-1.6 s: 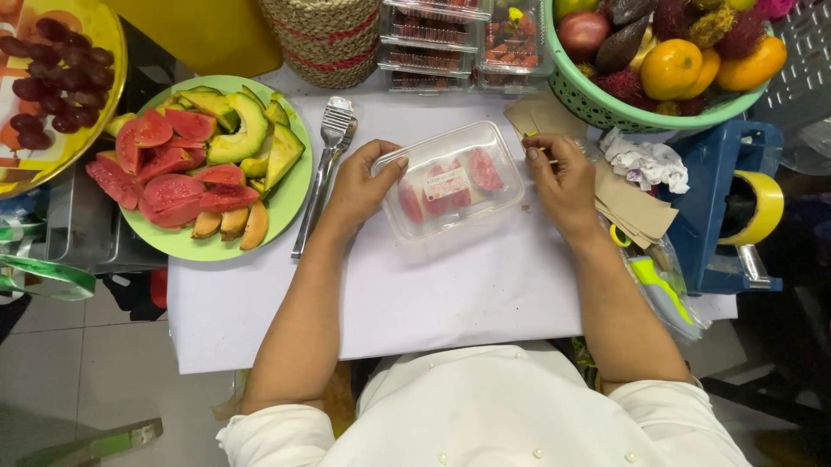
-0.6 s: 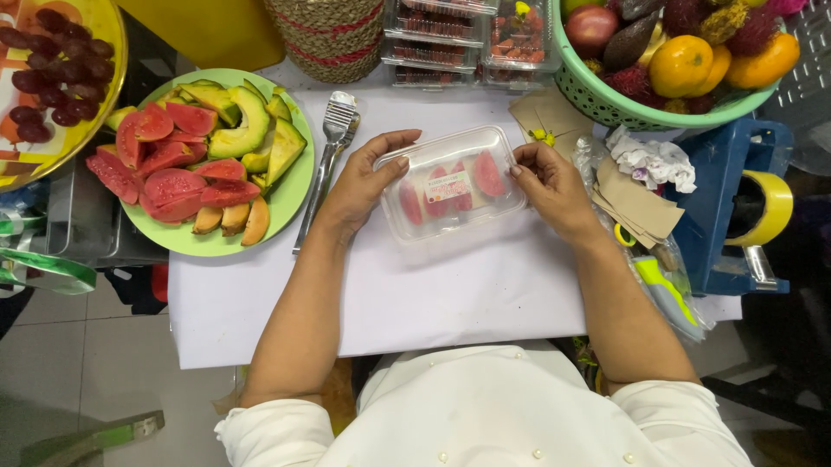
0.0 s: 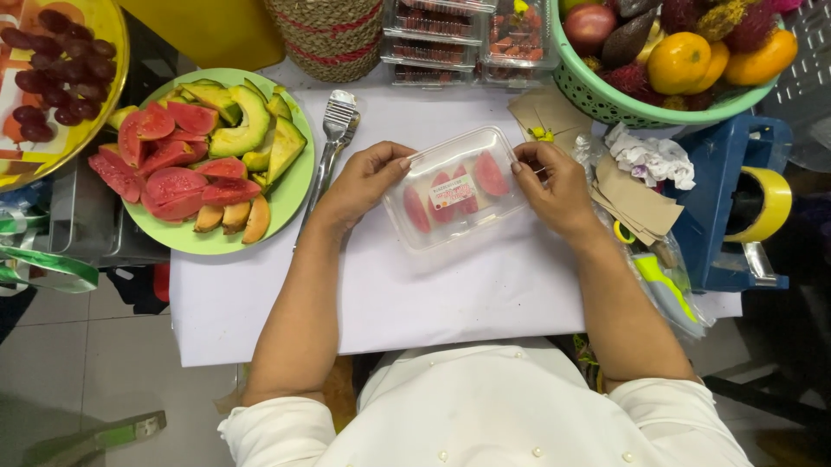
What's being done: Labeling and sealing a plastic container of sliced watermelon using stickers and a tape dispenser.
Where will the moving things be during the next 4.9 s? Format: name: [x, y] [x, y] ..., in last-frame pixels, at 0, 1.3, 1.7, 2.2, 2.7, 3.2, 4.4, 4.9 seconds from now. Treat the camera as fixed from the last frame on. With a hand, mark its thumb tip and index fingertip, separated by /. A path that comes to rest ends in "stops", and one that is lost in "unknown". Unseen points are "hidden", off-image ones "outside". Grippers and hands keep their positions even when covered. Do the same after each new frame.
clear plastic container of pink fruit slices: [456, 193] [457, 198] [456, 197] [456, 201] [456, 205] [457, 208] [475, 208] [476, 211]
left hand: [411, 161]/[420, 155] [408, 166]/[418, 166] [411, 165]/[418, 166] [411, 165]/[418, 168] [411, 184]/[420, 178] [416, 186]/[419, 182] [423, 206]/[433, 193] [431, 217]/[430, 201]
right hand: [516, 163]/[515, 156] [530, 154]/[528, 137] [512, 168]/[518, 137] [512, 164]/[518, 150] [511, 165]/[515, 151] [512, 164]/[520, 146] [522, 150]/[532, 140] [521, 150]/[534, 136]

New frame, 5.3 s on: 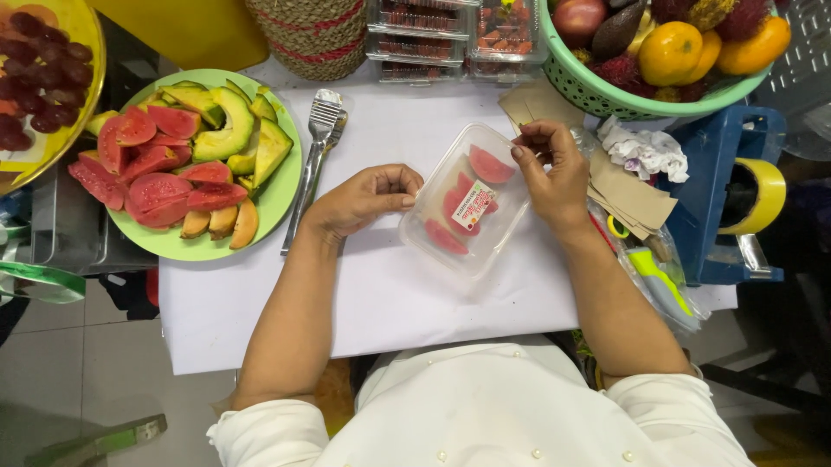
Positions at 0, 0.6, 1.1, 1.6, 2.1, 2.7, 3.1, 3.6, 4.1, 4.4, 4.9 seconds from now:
left hand: [418, 203]/[416, 197] [415, 199]/[419, 186] [417, 203]/[420, 208] [415, 209]/[415, 210] [405, 196]/[406, 200] [412, 192]/[409, 196] [411, 192]/[404, 197] [412, 193]/[412, 191] [418, 199]/[418, 209] [419, 249]/[423, 257] [385, 370]/[384, 373]
right hand: [516, 144]/[526, 132] [518, 146]/[525, 140] [476, 178]/[476, 171] [462, 193]/[454, 179] [442, 204]/[431, 174] [437, 205]/[424, 176] stops

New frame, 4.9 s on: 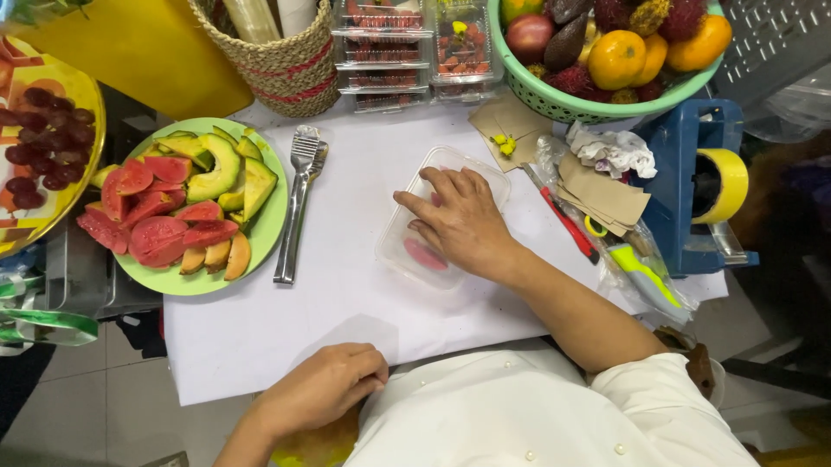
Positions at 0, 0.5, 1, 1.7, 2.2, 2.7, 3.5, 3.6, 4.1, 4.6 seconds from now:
clear plastic container of pink fruit slices: [441, 221] [441, 220] [439, 222] [443, 217] [439, 204] [439, 198] [442, 197] [441, 197] [443, 196] [439, 180]
left hand: [377, 385]/[377, 388] [364, 419]/[351, 423] [362, 429]/[382, 414] [427, 288]/[419, 237] [420, 271]/[412, 204] [424, 222]/[410, 172] [417, 197]/[406, 157] [416, 192]/[407, 158] [429, 187]/[409, 155] [446, 205]/[411, 165]
right hand: [414, 226]/[400, 196] [412, 226]/[399, 197] [436, 193]/[427, 169] [477, 153]/[475, 154] [478, 147]/[471, 145] [482, 146]/[475, 145] [480, 150]/[463, 126] [481, 153]/[457, 124] [484, 153]/[457, 128] [489, 141]/[471, 127]

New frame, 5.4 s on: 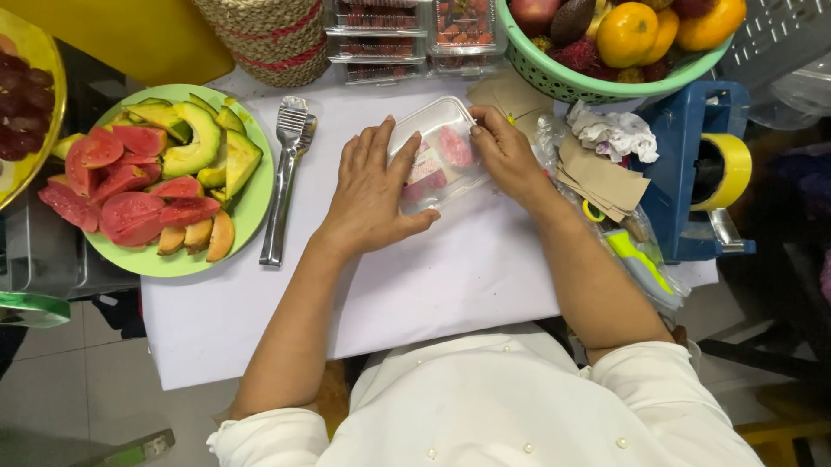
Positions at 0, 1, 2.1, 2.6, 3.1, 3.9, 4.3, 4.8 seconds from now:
left hand: [437, 217]/[417, 136] [379, 150]/[367, 118] [368, 153]/[369, 124] [362, 153]/[373, 123] [382, 160]/[374, 122] [375, 156]/[372, 120] stops
right hand: [479, 133]/[463, 116] [478, 133]/[466, 93] [480, 130]/[467, 92] [480, 129]/[468, 93] [479, 131]/[467, 95] [635, 188]/[633, 172] [753, 255]/[747, 255] [739, 238]/[732, 235]

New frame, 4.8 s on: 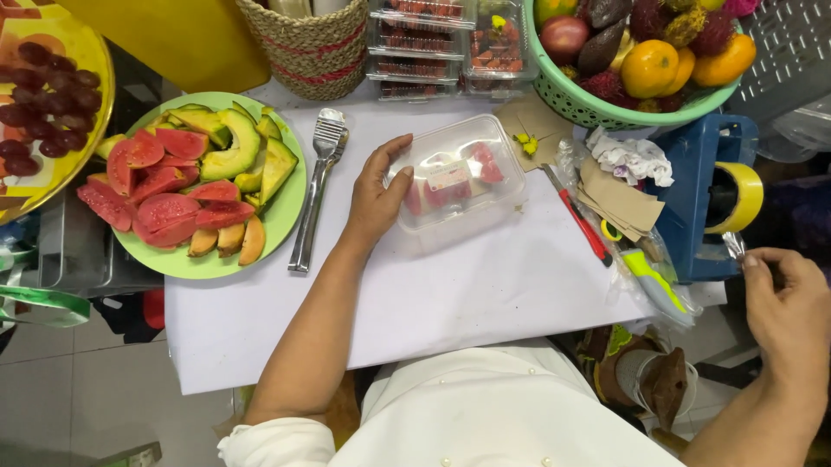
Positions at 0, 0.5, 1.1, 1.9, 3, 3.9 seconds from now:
strip of clear tape: [736, 246] [741, 241] [753, 256] [750, 257] [742, 257] [742, 257]
right hand: [754, 260]/[746, 257] [758, 252]/[757, 256] [779, 271]/[780, 269] [754, 277]/[758, 282] [744, 276]/[758, 284] [744, 276]/[759, 284]

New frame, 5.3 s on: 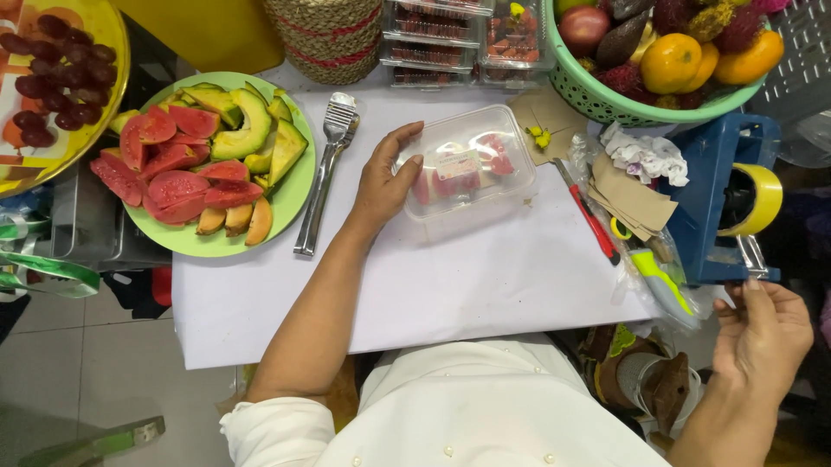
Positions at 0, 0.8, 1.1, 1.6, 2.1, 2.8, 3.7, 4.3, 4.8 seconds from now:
strip of clear tape: [753, 261] [750, 261] [751, 260] [752, 262] [753, 264] [753, 269] [551, 140] [545, 137] [536, 140]
right hand: [748, 282]/[758, 287] [748, 282]/[756, 287] [749, 283]/[754, 287] [750, 281]/[761, 290] [747, 281]/[762, 287] [745, 280]/[757, 290] [566, 126]/[567, 120] [554, 129]/[553, 99] [549, 131]/[550, 125]

